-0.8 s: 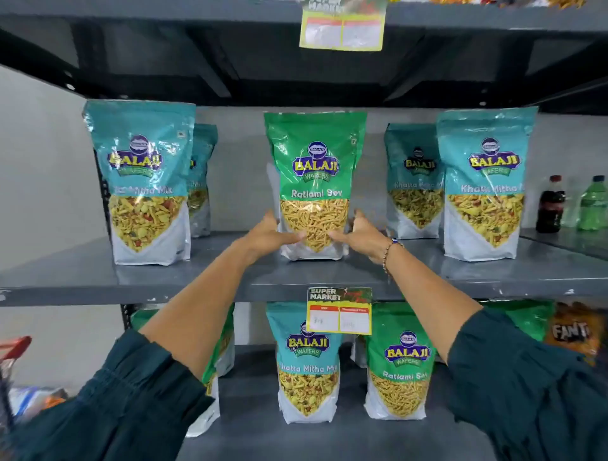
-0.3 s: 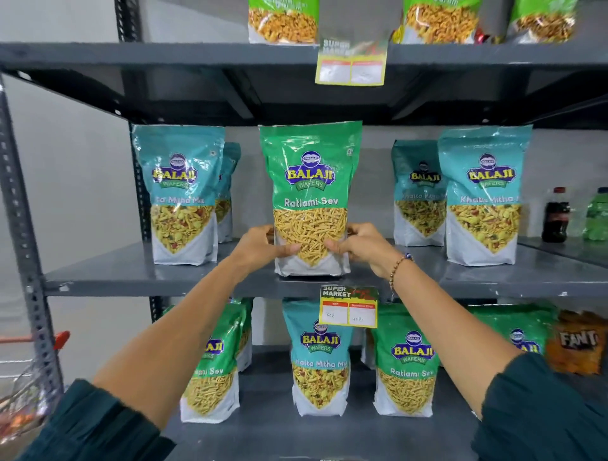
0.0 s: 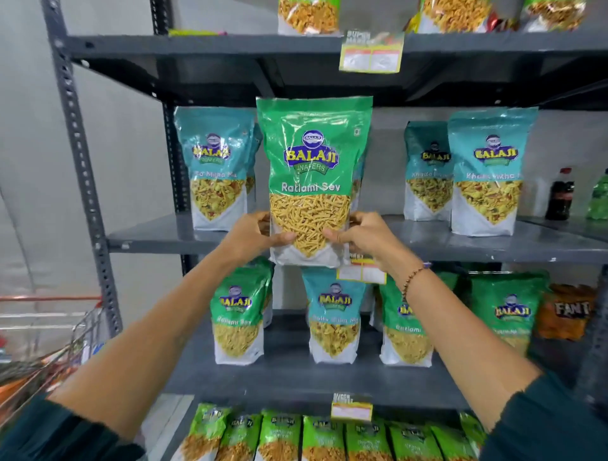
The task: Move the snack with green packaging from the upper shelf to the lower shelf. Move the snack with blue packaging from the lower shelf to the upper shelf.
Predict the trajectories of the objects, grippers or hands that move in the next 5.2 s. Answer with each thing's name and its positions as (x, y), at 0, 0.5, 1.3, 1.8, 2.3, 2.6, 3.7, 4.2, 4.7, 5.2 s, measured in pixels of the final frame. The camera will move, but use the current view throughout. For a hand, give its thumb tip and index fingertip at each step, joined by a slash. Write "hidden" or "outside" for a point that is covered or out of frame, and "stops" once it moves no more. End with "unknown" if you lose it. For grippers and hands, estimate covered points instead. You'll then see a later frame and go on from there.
green Balaji Ratlami Sev snack bag: (312, 183) (288, 303) (277, 322) stops
blue Balaji Khatta Mitha Mix snack bag: (334, 316) (334, 316) (334, 316) (334, 316) (338, 306) (349, 311) (364, 246) (343, 146) (343, 163) (345, 172)
left hand: (299, 236)/(281, 234) (276, 364)/(253, 331) (271, 363)/(249, 354) (323, 336)/(313, 333) (328, 330)/(313, 328) (338, 339)/(329, 328) (329, 296)/(321, 279) (321, 192)/(311, 195) (329, 197)/(317, 198) (331, 201)/(317, 199)
right hand: (319, 232)/(330, 222) (296, 361)/(309, 330) (287, 365)/(296, 344) (364, 347)/(363, 341) (341, 345)/(352, 335) (353, 351)/(371, 338) (368, 310)/(384, 289) (350, 201)/(361, 187) (350, 204)/(358, 191) (352, 206)/(359, 197)

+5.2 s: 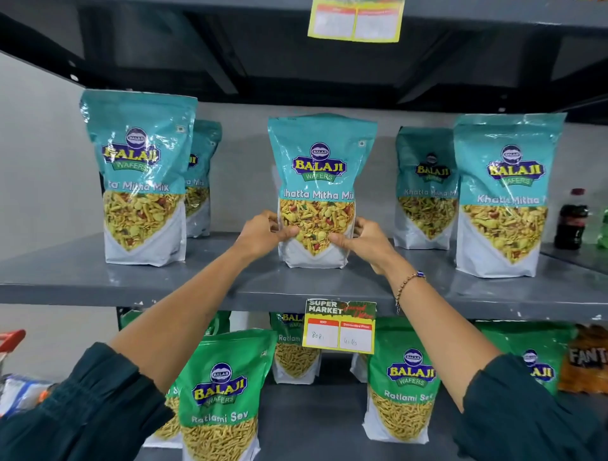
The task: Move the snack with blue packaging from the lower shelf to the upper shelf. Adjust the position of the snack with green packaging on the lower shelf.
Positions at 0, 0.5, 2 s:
green Balaji Ratlami Sev snack bag: (221, 401) (221, 401) (227, 389)
left hand: (299, 229)/(282, 224) (299, 227)/(288, 228) outside/(185, 434)
right hand: (327, 237)/(337, 224) (327, 238)/(336, 228) outside/(256, 429)

